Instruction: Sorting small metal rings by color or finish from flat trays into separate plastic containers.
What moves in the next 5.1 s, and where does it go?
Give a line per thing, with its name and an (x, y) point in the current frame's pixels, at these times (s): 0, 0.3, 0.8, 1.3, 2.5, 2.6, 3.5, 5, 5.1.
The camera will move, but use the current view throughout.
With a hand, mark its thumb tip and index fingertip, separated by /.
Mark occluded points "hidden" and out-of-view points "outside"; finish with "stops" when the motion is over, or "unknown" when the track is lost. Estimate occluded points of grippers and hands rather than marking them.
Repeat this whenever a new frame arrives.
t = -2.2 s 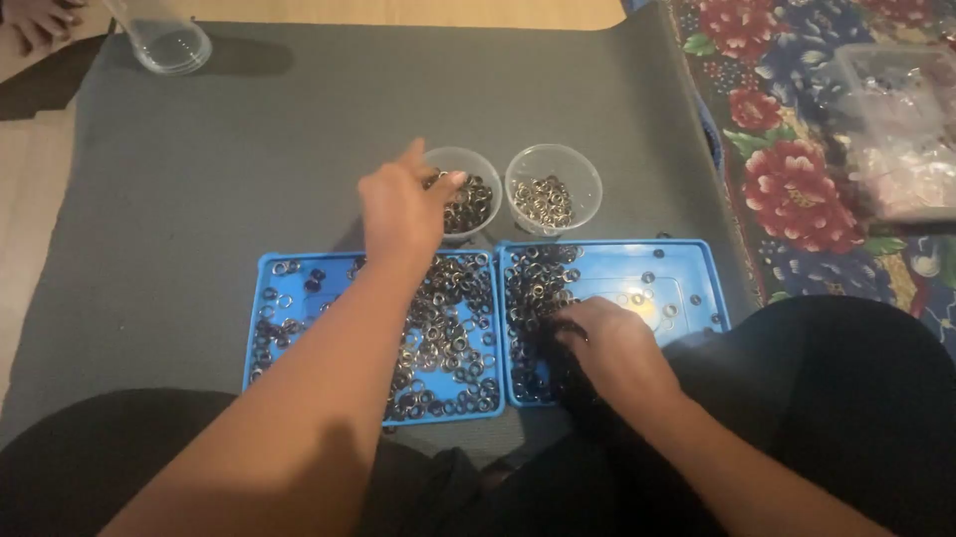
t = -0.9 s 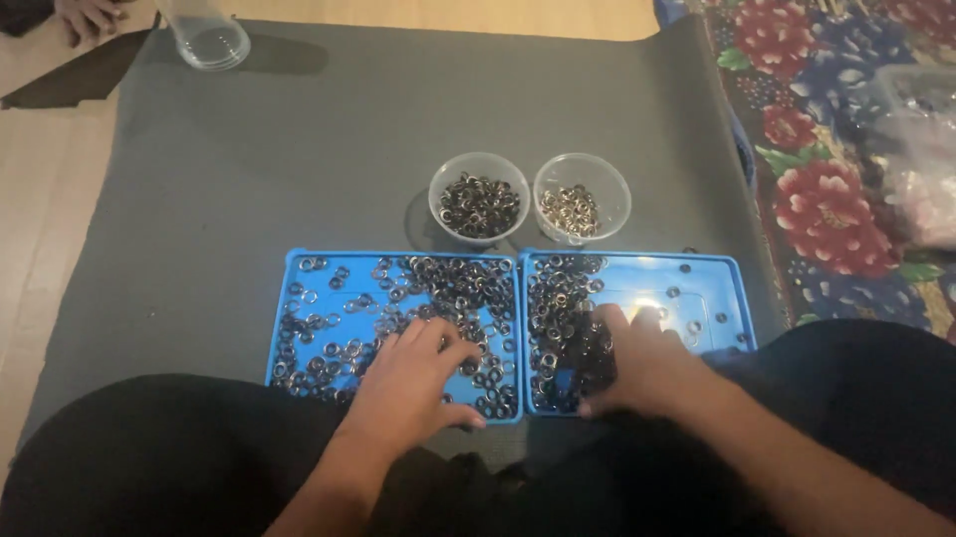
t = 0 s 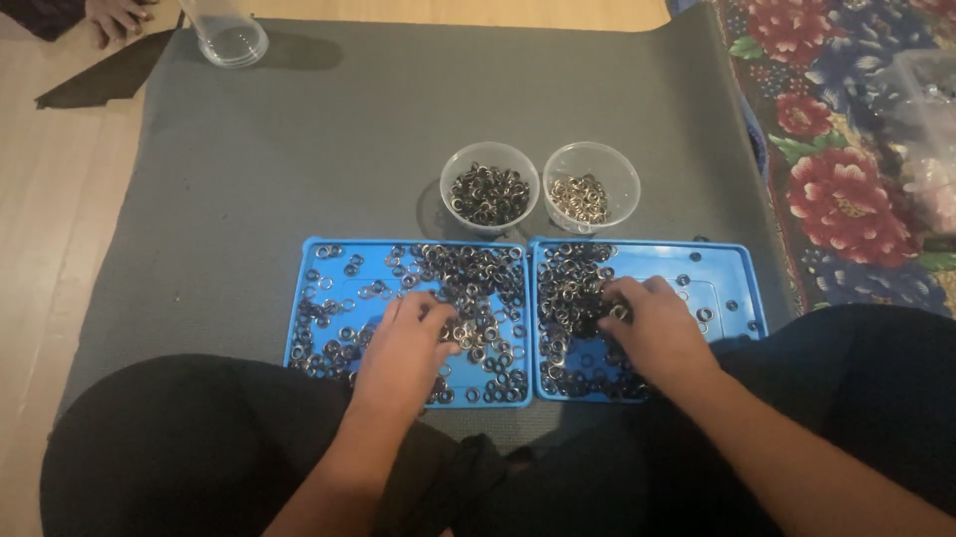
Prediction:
left hand: (452, 347)/(448, 314) (426, 319)/(425, 305) (450, 329)/(404, 280) (480, 335)/(418, 263) (403, 309)/(404, 305) (397, 308)/(402, 300) (417, 311)/(424, 300) (437, 319)/(433, 313) (435, 315)/(427, 310)
right hand: (607, 324)/(611, 296) (627, 314)/(621, 298) (596, 332)/(606, 293) (611, 298)/(640, 286) (606, 328)/(605, 306) (617, 320)/(613, 299) (619, 313)/(608, 303) (609, 315)/(610, 308) (610, 317)/(613, 309)

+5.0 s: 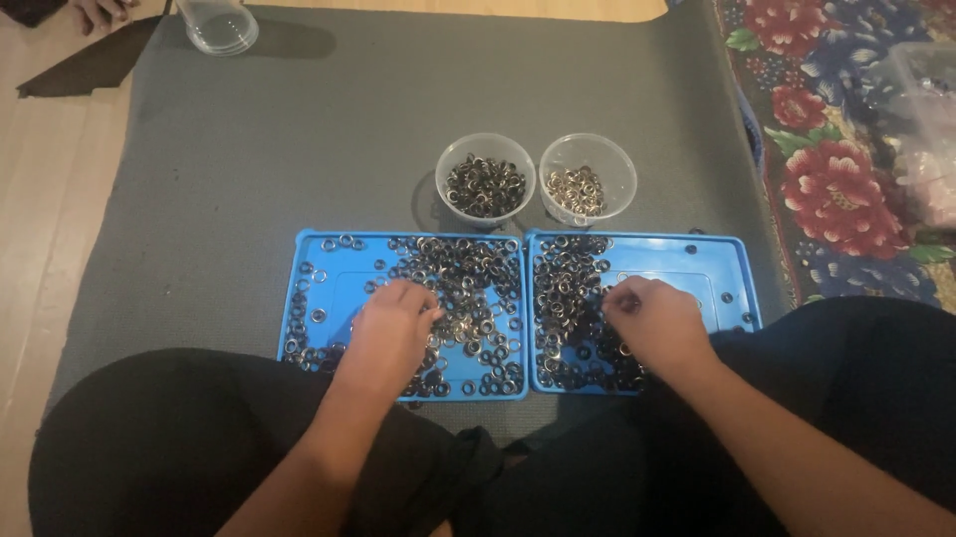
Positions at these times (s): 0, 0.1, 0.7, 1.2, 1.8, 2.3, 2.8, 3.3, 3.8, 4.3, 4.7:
small bunch of dark metal rings: hidden hidden hidden (404, 300) (383, 298) (387, 301) (397, 308) (405, 315) (390, 307) (374, 299) (376, 300)
left hand: (436, 312)/(432, 306) (433, 308)/(425, 304) (440, 332)/(428, 314) (427, 300)/(416, 303) (406, 284)/(407, 289) (414, 294)/(409, 298) (388, 289)/(407, 293) (424, 324)/(408, 312) (414, 291)/(409, 302) (395, 282)/(396, 281) (391, 294)/(407, 287)
right hand: (609, 309)/(610, 302) (610, 311)/(614, 304) (619, 318)/(623, 315) (619, 314)/(623, 313) (619, 314)/(622, 312) (619, 301)/(625, 304) (626, 297)/(622, 287) (632, 289)/(632, 313) (618, 317)/(625, 316) (615, 311)/(623, 313) (625, 293)/(629, 306)

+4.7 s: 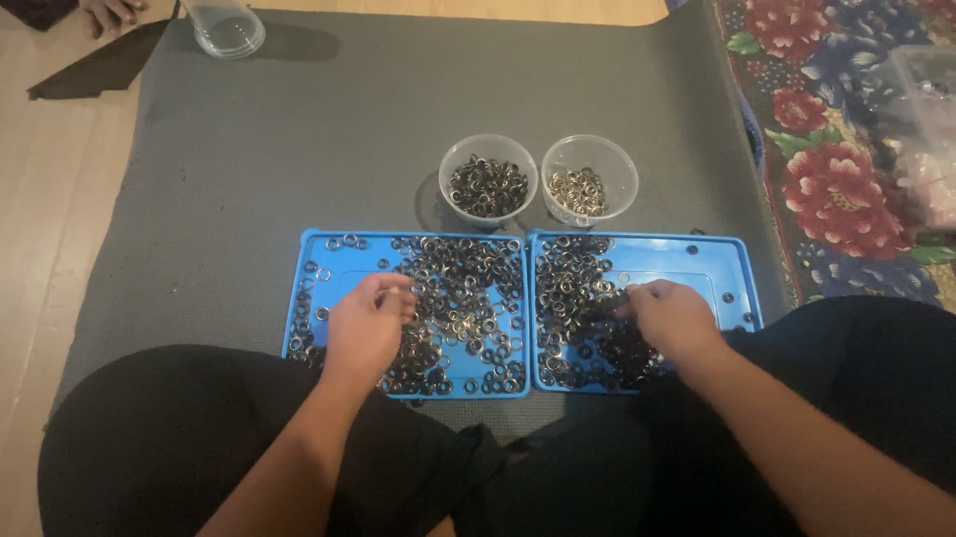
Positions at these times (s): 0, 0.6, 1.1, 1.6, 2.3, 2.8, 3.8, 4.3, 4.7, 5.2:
small bunch of dark metal rings: (381, 298) (393, 301) (402, 304) hidden hidden hidden (388, 307) (391, 303) (391, 302) (372, 300)
left hand: (396, 292)/(412, 285) (439, 333)/(434, 315) (419, 306)/(409, 303) (434, 333)/(431, 331) (420, 306)/(404, 314) (420, 317)/(397, 322) (420, 303)/(408, 300) (434, 298)/(409, 304) (426, 296)/(423, 306) (400, 284)/(401, 281)
right hand: (629, 293)/(633, 306) (637, 272)/(611, 275) (608, 302)/(626, 307) (611, 314)/(611, 313) (614, 326)/(636, 339) (624, 293)/(636, 306) (629, 303)/(637, 313) (604, 314)/(616, 317) (613, 296)/(615, 304) (615, 290)/(607, 300)

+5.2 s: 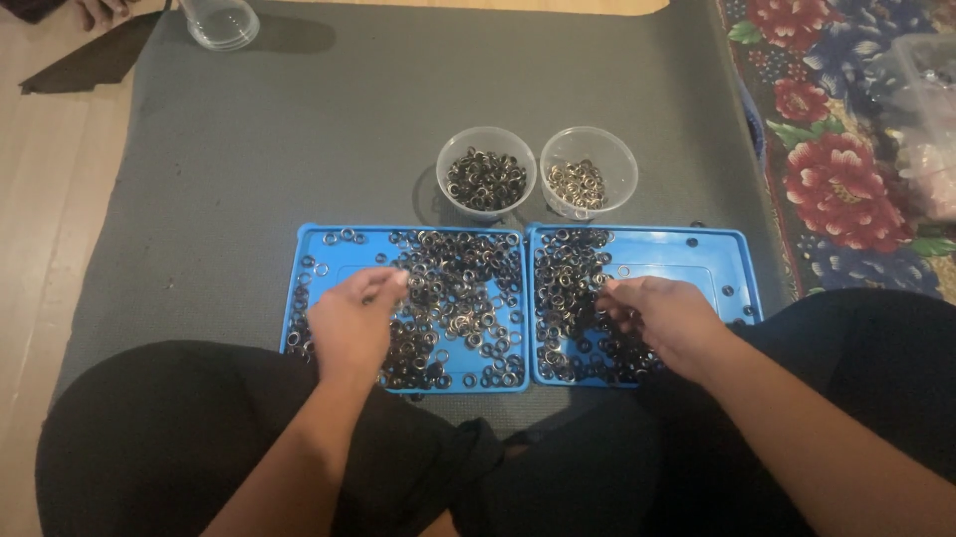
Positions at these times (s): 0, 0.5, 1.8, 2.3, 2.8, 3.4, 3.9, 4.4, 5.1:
small bunch of dark metal rings: (367, 297) hidden hidden hidden hidden hidden hidden hidden (389, 298)
left hand: (395, 280)/(396, 278) (409, 282)/(403, 290) (432, 354)/(389, 337) (417, 386)/(408, 369) (414, 388)/(408, 376) (430, 329)/(438, 350) (455, 357)/(431, 363) (451, 362)/(419, 357) (413, 294)/(416, 294)
right hand: (611, 286)/(604, 295) (578, 338)/(595, 330) (599, 304)/(604, 313) (600, 304)/(606, 314) (602, 302)/(606, 313) (598, 303)/(597, 312) (611, 292)/(606, 314) (588, 342)/(605, 334) (602, 315)/(611, 320)

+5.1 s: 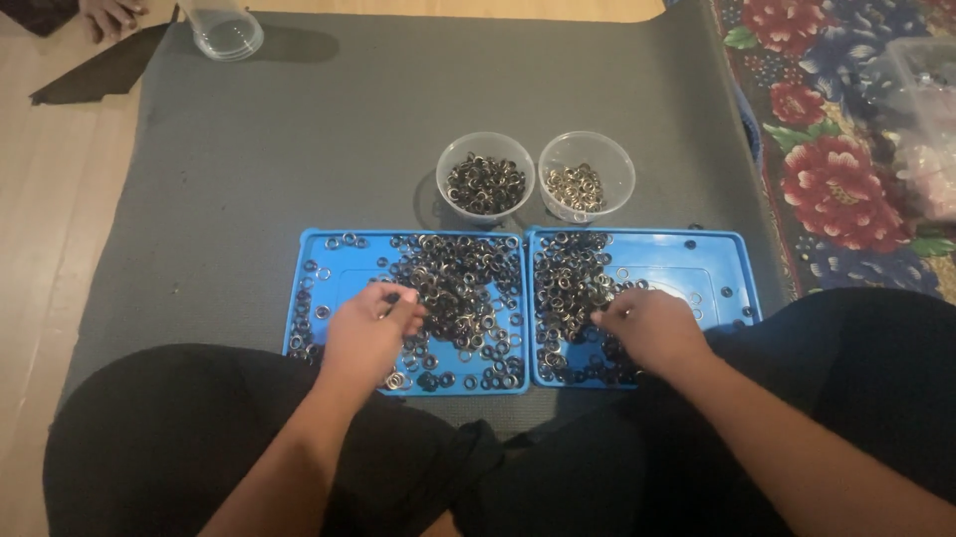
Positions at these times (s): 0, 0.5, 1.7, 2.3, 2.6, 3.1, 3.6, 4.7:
small bunch of dark metal rings: (623, 313) hidden hidden (619, 307) (620, 311) (617, 301) (622, 306) (559, 205)
small bunch of dark metal rings: (388, 303) (384, 315) (401, 318) (379, 303) (375, 304) (382, 302) (490, 208) hidden
left hand: (412, 299)/(415, 298) (383, 295)/(393, 287) (422, 318)/(419, 321) (409, 290)/(399, 295) (390, 291)/(400, 291) (403, 296)/(408, 281) (530, 202)/(519, 207) (299, 273)/(299, 252)
right hand: (600, 317)/(609, 322) (630, 277)/(653, 290) (610, 292)/(613, 296) (605, 296)/(607, 291) (604, 293)/(602, 290) (598, 292)/(596, 286) (609, 308)/(605, 296) (536, 215)/(532, 209)

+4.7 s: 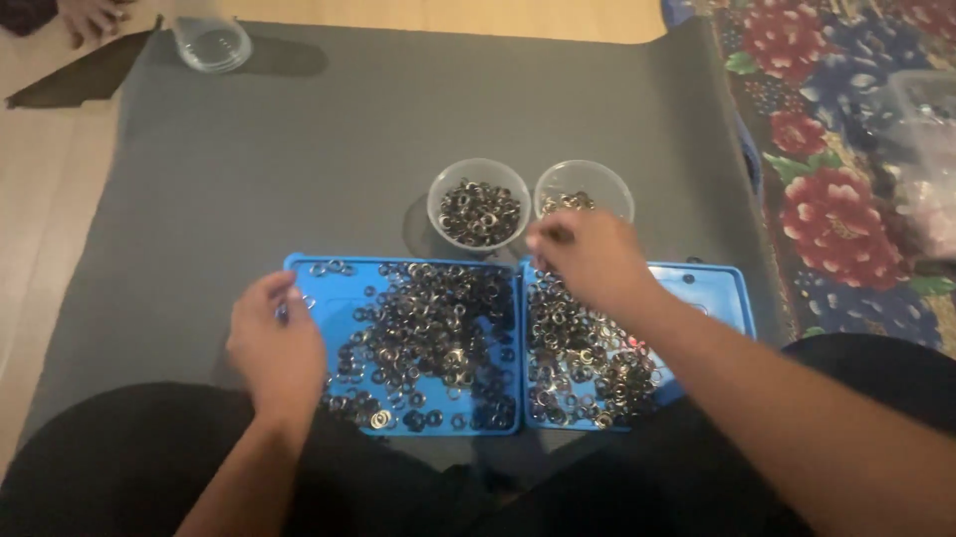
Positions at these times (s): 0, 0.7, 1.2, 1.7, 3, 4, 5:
pile of mixed metal rings: (426, 328) (435, 322) (402, 335) (413, 335) stops
left hand: (290, 301)/(291, 279) (478, 341)/(447, 291) (423, 352)/(353, 282) (413, 346)/(363, 290) (419, 350)/(425, 331) (398, 337)/(399, 328) (420, 350)/(424, 341)
right hand: (534, 245)/(529, 238) (601, 341)/(590, 327) (612, 359)/(607, 331) (616, 362)/(609, 341) (610, 361)/(611, 332) (635, 325)/(635, 330) (567, 366)/(586, 351)

